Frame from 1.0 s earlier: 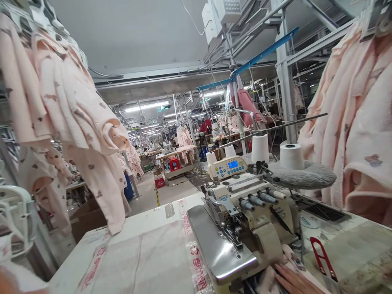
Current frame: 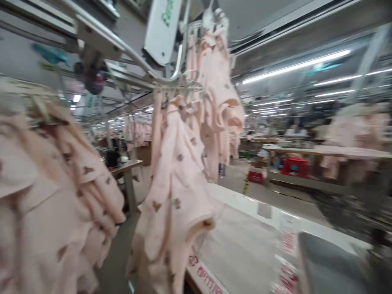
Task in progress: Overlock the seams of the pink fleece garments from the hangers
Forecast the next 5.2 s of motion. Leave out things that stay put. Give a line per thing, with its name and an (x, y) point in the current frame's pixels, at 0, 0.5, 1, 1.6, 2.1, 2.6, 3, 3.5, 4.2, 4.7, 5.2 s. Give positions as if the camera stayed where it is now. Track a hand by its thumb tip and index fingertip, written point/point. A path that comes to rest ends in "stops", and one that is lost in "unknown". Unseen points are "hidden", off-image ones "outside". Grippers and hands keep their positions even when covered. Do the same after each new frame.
pink fleece garment: (86, 184) (122, 211) (153, 234) (157, 275) (194, 263) (177, 268) (190, 242) (198, 252) (195, 257) (200, 259) (199, 257)

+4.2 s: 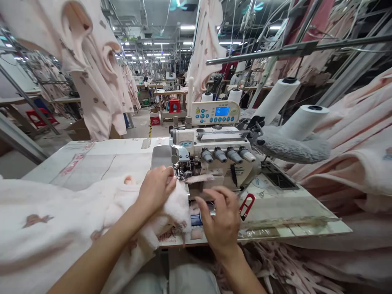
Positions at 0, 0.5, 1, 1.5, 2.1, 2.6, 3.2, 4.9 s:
pink fleece garment: (77, 229) (82, 226) (78, 226) (77, 228) (76, 230) (92, 224) (84, 227) outside
left hand: (174, 176)/(173, 180) (172, 182)/(174, 182) (177, 208)/(187, 195) (176, 217)/(185, 213) (178, 226)/(185, 221) (167, 171)/(166, 170) (166, 158)/(164, 156) unknown
right hand: (197, 194)/(198, 192) (185, 202)/(188, 208) (188, 199)/(188, 197) (185, 218)/(182, 222) (200, 216)/(195, 204) (196, 216)/(188, 217) (189, 189)/(187, 189) unknown

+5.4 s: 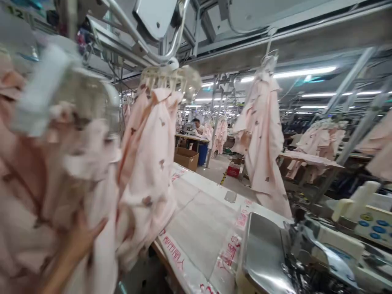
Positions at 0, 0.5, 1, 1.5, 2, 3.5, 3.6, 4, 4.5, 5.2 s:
pink fleece garment: (114, 198) (142, 211) (137, 221) (171, 270) (181, 262) (203, 233) (204, 232) (213, 239) (219, 244) (204, 230)

